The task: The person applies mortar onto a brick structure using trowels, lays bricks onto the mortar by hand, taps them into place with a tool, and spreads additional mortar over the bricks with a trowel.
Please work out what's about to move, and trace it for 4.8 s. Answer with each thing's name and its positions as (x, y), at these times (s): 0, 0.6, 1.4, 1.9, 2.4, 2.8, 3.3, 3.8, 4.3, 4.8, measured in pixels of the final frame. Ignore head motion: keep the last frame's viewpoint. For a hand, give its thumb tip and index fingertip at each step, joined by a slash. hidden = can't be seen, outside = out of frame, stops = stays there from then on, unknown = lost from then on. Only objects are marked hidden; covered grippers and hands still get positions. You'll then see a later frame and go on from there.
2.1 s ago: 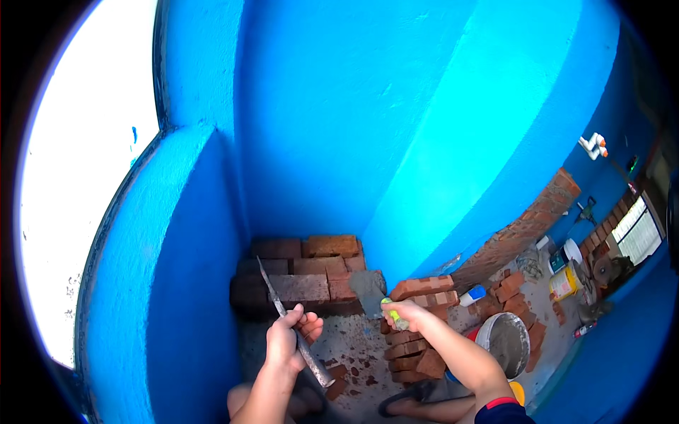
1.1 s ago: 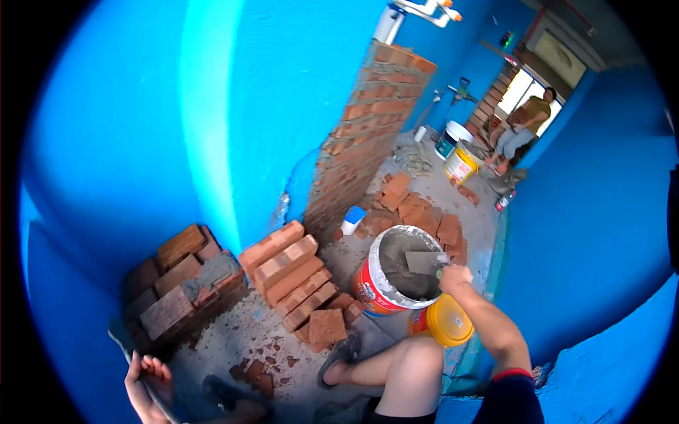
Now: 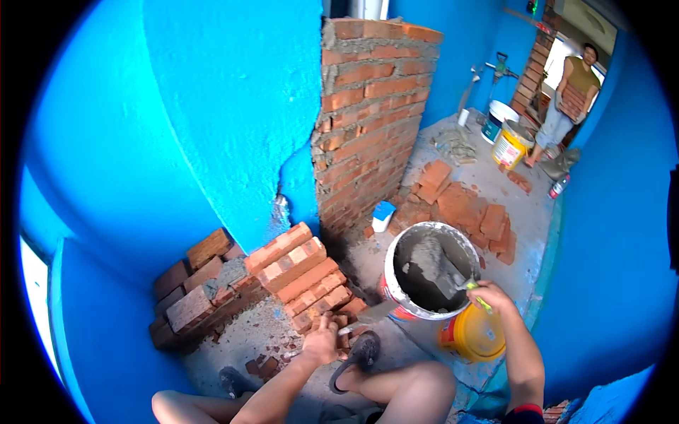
green-handled trowel: (454, 279) (462, 291) (236, 285) (191, 289) (452, 269) (440, 271) (438, 269) (407, 298) (200, 302) (179, 319)
long all-metal brick trowel: (359, 322) (266, 368) (118, 342) (117, 340) (115, 339) (115, 347) (126, 335) (118, 352) (155, 345) (154, 341)
broken half brick: (337, 335) (279, 388) (195, 415) hidden hidden hidden hidden hidden hidden hidden
left hand: (344, 356)/(334, 326) (286, 378)/(265, 365) (138, 352)/(135, 361) (138, 357)/(135, 365) (135, 361)/(138, 371) (137, 368)/(140, 374) (147, 355)/(150, 362) (145, 375)/(144, 381) (180, 390)/(178, 395) (178, 383)/(178, 387)
right hand: (470, 294)/(473, 297) (477, 307)/(474, 306) (259, 293)/(262, 293) (221, 298)/(212, 288) (470, 299)/(478, 291) (429, 276)/(434, 279) (449, 284)/(450, 287) (428, 325)/(426, 323) (222, 313)/(223, 307) (198, 322)/(187, 312)

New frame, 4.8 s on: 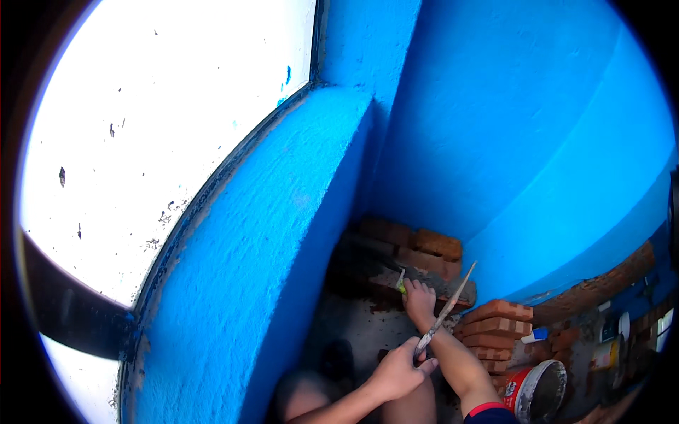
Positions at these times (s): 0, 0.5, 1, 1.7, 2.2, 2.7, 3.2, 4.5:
green-handled trowel: (390, 276) (412, 289) (418, 294) (475, 310) (458, 336) (462, 311) (428, 296) (401, 282)
long all-metal brick trowel: (445, 312) (401, 283) (399, 276) (410, 278) (416, 279) (409, 278) (408, 273) (398, 264)
left hand: (438, 363)/(421, 362) (412, 334)/(396, 336) (411, 320)/(394, 324) (420, 319)/(404, 323) (425, 321)/(409, 324) (419, 322)/(403, 323) (421, 317)/(404, 319) (413, 312)/(395, 316)
right hand: (406, 295)/(407, 280) (415, 303)/(411, 310) (426, 304)/(415, 308) (485, 315)/(474, 318) (469, 338)/(460, 339) (473, 321)/(460, 325) (440, 302)/(429, 309) (375, 317)/(381, 312)

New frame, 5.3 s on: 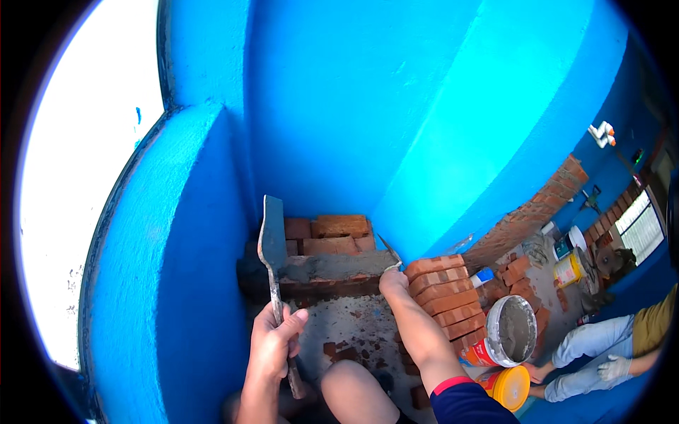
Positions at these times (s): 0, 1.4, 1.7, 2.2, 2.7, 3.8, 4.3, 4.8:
green-handled trowel: (390, 257) (403, 267) (389, 276) (280, 284) (301, 284) (294, 279) (313, 253) (271, 279)
long all-metal brick trowel: (273, 270) (267, 267) (266, 266) (227, 258) (235, 261) (212, 261) stops
left hand: (305, 312)/(289, 320) (299, 307)/(284, 317) (298, 308)/(282, 318) (262, 296)/(252, 308) (268, 300)/(257, 310) (249, 295)/(239, 308) stops
right hand: (388, 275)/(394, 272) (391, 287)/(402, 285) (396, 275)/(389, 287) (283, 292)/(283, 299) (295, 310)/(300, 310) (281, 297)/(288, 307) (321, 279)/(323, 270) (292, 300)/(288, 290)

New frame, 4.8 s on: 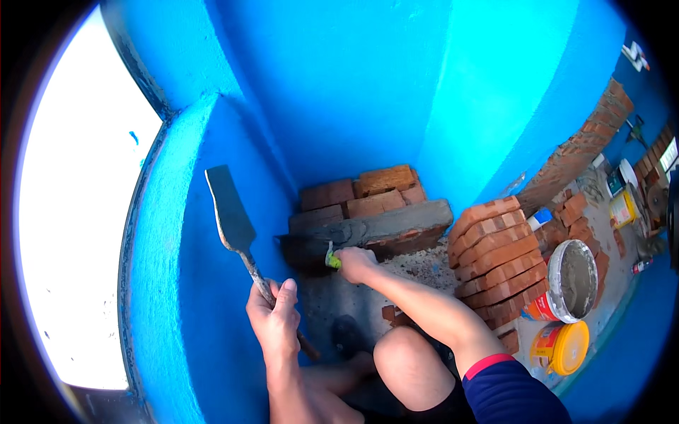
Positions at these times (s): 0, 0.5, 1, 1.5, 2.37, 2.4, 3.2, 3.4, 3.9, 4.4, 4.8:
green-handled trowel: (318, 250) (323, 247) (346, 243) (395, 234) (317, 239) (316, 239) (324, 277) (345, 272) (407, 241) (419, 236) (424, 263)
long all-metal brick trowel: (244, 250) (245, 250) (245, 250) (247, 252) (252, 246) (251, 246) (256, 256) (259, 256) (272, 251) stops
right hand: (343, 268)/(338, 258) (321, 274)/(328, 266) (340, 267)/(349, 275) (401, 259)/(407, 258) (348, 257)/(345, 252) (348, 258)/(344, 252) (357, 291)/(350, 286) (378, 284)/(370, 275) (423, 269)/(422, 265) (415, 271)/(412, 267) (398, 281)/(398, 276)

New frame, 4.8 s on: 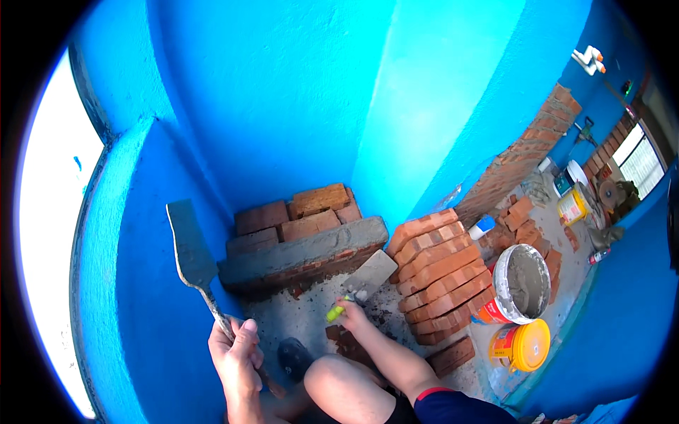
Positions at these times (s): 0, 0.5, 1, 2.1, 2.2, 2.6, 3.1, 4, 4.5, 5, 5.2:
green-handled trowel: (364, 281) (320, 276) (550, 273) (352, 285) (333, 294) (300, 315) (306, 306) (378, 258) (539, 298) (540, 329) (540, 329)
long all-metal brick trowel: (203, 286) (189, 287) (205, 293) (196, 299) (195, 305) (189, 315) (194, 313) (203, 310) (197, 312) (318, 371) (479, 362)
left hand: (250, 318)/(240, 331) (238, 317)/(229, 330) (245, 324)/(238, 339) (240, 336)/(231, 345) (239, 340)/(231, 352) (232, 348)/(226, 356) unknown
right hand: (339, 301)/(339, 296) (308, 312)/(304, 303) (529, 304)/(533, 300) (337, 311)/(339, 311) (322, 323)/(325, 323) (312, 338)/(310, 337) (323, 317)/(316, 320) (386, 289)/(394, 275) (538, 315)/(542, 309) (480, 386)/(479, 363) (470, 420)/(463, 405)

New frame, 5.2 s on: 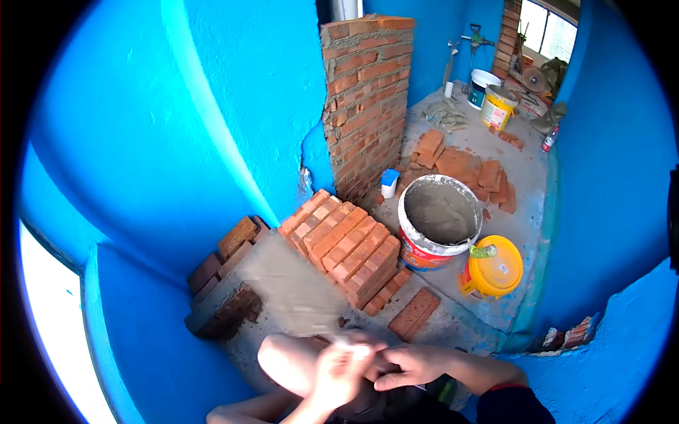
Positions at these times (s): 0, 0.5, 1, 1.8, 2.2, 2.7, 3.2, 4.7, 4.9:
long all-metal brick trowel: (316, 323) (419, 372) (467, 386) hidden hidden hidden hidden (197, 300) (182, 300)
whole red brick: (373, 265) (373, 265) (373, 265) (369, 252) (242, 233) (192, 302) (194, 300) (201, 311) (202, 311)
left hand: (363, 353)/(369, 351) (371, 287)/(362, 266) (371, 277)/(354, 249) (353, 270)/(346, 255) (192, 244)/(235, 218) (185, 304)/(188, 280) (204, 313)/(192, 278) (209, 320)/(193, 319) (210, 320)/(194, 318)
right hand: (379, 383)/(368, 368) (446, 375)/(450, 375) (470, 350)/(474, 349) (467, 347)/(466, 348) (469, 334)/(467, 337) (472, 351)/(475, 351) (481, 361)/(484, 361) (232, 306)/(223, 296) (218, 310)/(209, 300)

